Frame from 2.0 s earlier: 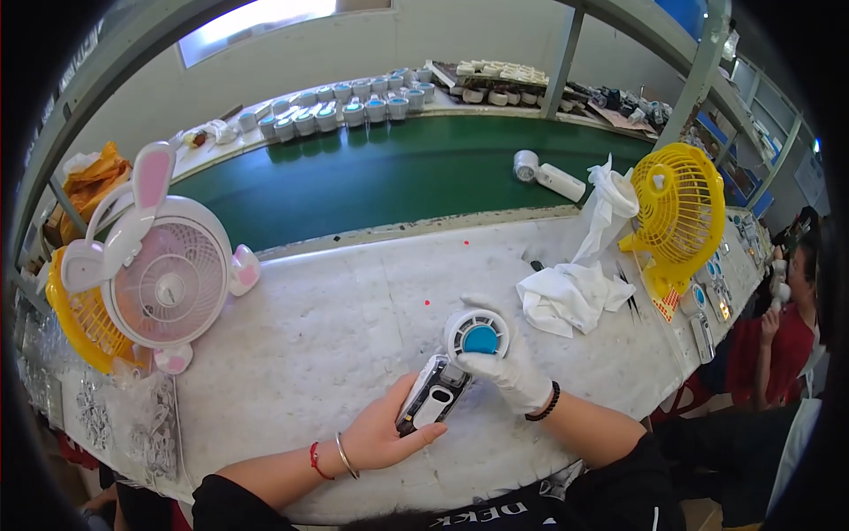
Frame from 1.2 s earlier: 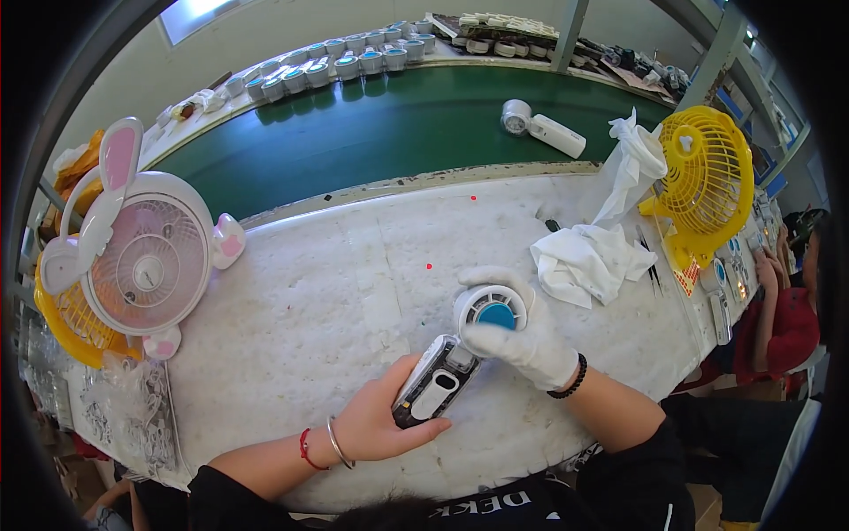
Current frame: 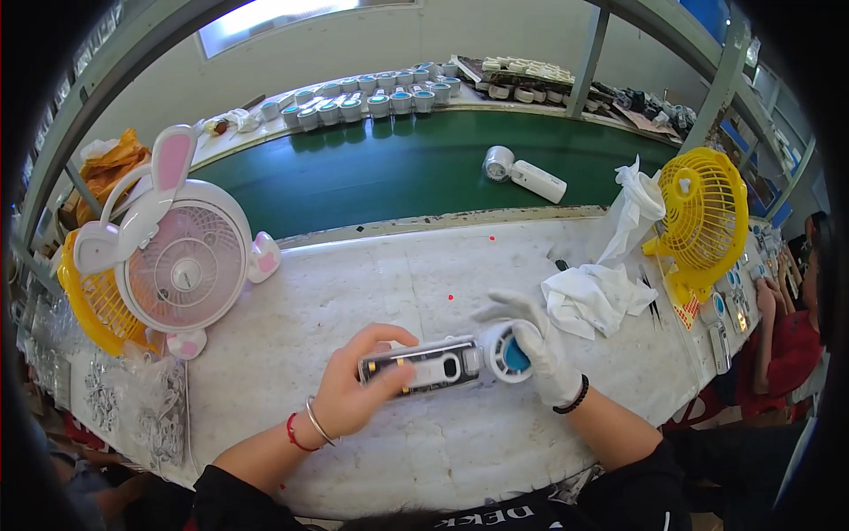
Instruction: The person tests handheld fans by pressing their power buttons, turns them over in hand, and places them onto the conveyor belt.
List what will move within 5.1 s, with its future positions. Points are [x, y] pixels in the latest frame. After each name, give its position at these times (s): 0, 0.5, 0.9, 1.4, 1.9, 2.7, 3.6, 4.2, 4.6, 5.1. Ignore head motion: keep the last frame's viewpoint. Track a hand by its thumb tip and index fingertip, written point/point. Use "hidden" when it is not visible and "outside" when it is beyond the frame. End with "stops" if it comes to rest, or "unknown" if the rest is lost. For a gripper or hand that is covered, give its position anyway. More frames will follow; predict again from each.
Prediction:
white handheld fan with blue center: [454, 362] [462, 353] [460, 348] [460, 354] [452, 362] [385, 212] [346, 178] stops
white handheld fan with blue center: [524, 175] [524, 175] [524, 175] [524, 175] [524, 175] [524, 175] [426, 179] [423, 219] [450, 389] [446, 395]
left hand: [407, 363]/[408, 343] [402, 342]/[419, 358] [387, 333]/[427, 358] [431, 396]/[436, 339] [428, 396]/[409, 319] [364, 240]/[374, 227] [443, 199]/[434, 181] [355, 238]/[358, 217] [386, 422]/[391, 378] [410, 451]/[412, 395]
right hand: [500, 348]/[492, 297] [518, 298]/[479, 319] [520, 305]/[488, 305] [508, 308]/[484, 306] [452, 391]/[443, 339] [484, 335]/[491, 289] [479, 337]/[475, 312] [490, 320]/[504, 274] [463, 394]/[456, 342] [477, 408]/[476, 343]

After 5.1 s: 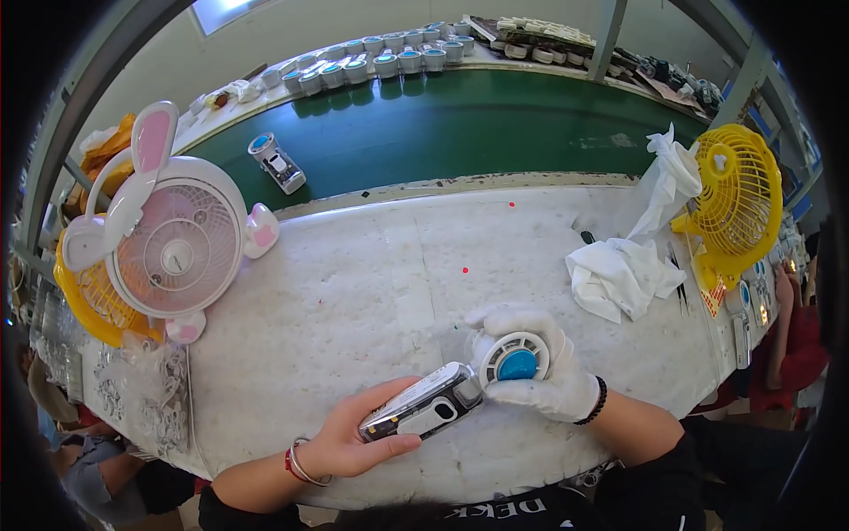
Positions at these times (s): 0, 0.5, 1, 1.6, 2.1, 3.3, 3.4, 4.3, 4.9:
white handheld fan with blue center: [456, 389] [458, 391] [453, 381] [455, 401] [443, 388] [419, 226] [409, 198] [362, 137] [362, 137]
left hand: [416, 443]/[420, 381] [416, 446]/[415, 382] [407, 424]/[412, 375] [392, 417]/[406, 385] [391, 391]/[418, 380] [366, 252]/[388, 272] [363, 219]/[381, 240] [363, 380]/[371, 347] [349, 391]/[356, 377]
right hand: [490, 400]/[492, 327] [487, 412]/[494, 338] [496, 357]/[485, 302] [486, 424]/[474, 325] [510, 308]/[464, 349] [499, 317]/[502, 279] [498, 315]/[499, 281] [474, 349]/[472, 331] [471, 373]/[466, 361]

